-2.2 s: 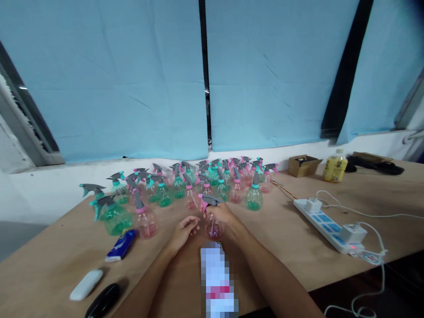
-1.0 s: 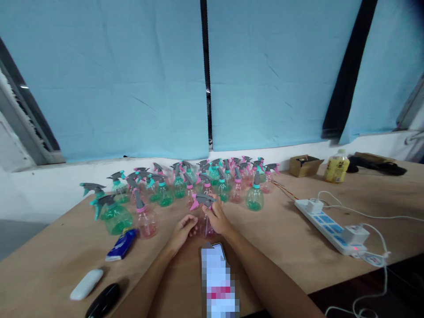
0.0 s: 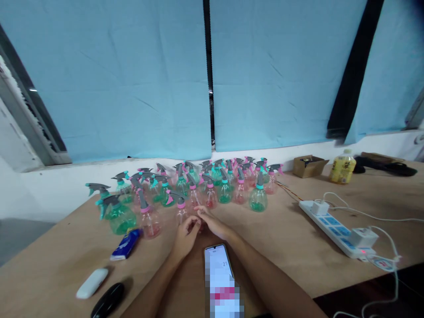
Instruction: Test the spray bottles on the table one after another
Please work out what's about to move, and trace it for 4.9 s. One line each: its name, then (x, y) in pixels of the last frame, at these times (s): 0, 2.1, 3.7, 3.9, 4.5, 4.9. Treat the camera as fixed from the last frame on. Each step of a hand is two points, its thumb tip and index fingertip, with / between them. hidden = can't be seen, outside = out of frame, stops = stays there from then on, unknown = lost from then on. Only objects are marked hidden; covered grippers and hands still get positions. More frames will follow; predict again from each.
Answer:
pink spray bottle: (194, 195) (208, 204) (218, 220) (218, 219) (218, 219) (214, 215)
right hand: (199, 212)/(194, 211) (211, 203)/(214, 200) (210, 208)/(203, 203) (210, 208)/(203, 202) (210, 208)/(203, 204) (209, 203)/(206, 197)

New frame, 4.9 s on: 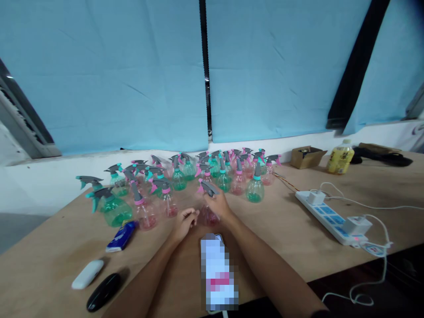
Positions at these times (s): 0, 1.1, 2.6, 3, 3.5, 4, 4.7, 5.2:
pink spray bottle: (209, 207) (186, 193) stops
pink spray bottle: (207, 176) hidden (210, 198) (214, 207) (213, 207) (214, 209) (213, 208) (211, 198)
left hand: (199, 211)/(195, 223) (199, 208)/(194, 196) (200, 208)/(198, 199) (200, 209)/(203, 207) (201, 210)/(203, 208) stops

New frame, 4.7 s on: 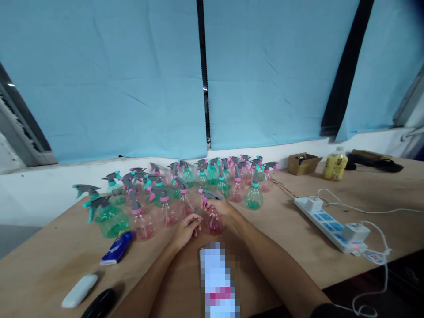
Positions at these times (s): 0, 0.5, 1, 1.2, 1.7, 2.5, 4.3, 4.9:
pink spray bottle: (213, 216) (211, 205) (210, 198) (207, 196) (203, 192) stops
green spray bottle: (223, 185) (223, 185) (223, 185) (223, 185) (223, 185) (222, 186) (214, 215) (213, 216)
right hand: (207, 205)/(204, 205) (207, 196)/(208, 184) (206, 197)/(208, 187) (200, 195)/(206, 189) (200, 196)/(204, 187) (216, 188)/(216, 183) (208, 200)/(208, 204) (207, 201)/(204, 204)

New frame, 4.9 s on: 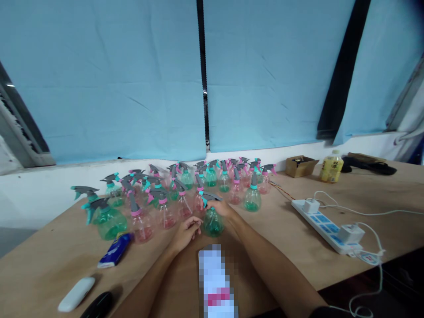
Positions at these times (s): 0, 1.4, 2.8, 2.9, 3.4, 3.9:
green spray bottle: (212, 217) (218, 192) stops
pink spray bottle: (236, 190) (236, 190) (235, 192) (233, 194) (214, 215) (215, 217)
right hand: (206, 203)/(203, 206) (219, 198)/(222, 186) (227, 192)/(238, 181) (225, 192)/(238, 180) (209, 204)/(203, 202) (210, 208)/(206, 208)

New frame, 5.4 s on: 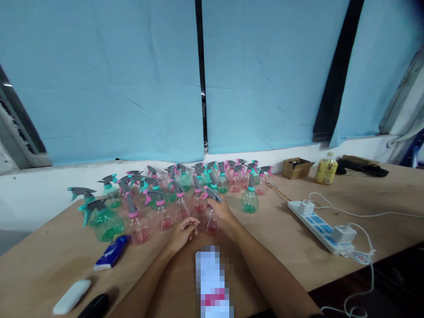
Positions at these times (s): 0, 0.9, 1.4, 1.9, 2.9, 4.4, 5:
pink spray bottle: (211, 215) (231, 196) stops
green spray bottle: (250, 198) (250, 198) (250, 198) (238, 206) (210, 225) (210, 226) (216, 218)
right hand: (209, 201)/(204, 198) (228, 198)/(234, 187) (230, 194)/(238, 182) unknown

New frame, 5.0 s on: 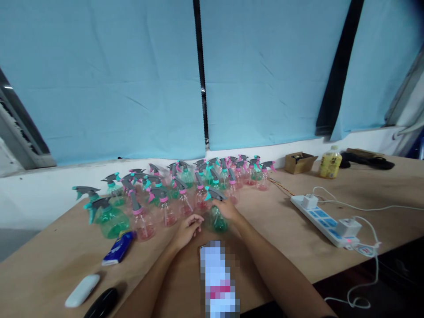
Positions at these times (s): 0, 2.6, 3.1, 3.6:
green spray bottle: (219, 214) (252, 197) stops
pink spray bottle: (142, 222) (167, 224) (191, 220) (210, 215)
left hand: (202, 220)/(203, 222) (174, 205)/(153, 200) unknown
right hand: (213, 202)/(210, 203) (214, 215)/(207, 206) (192, 217)/(191, 195) (200, 208)/(196, 193)

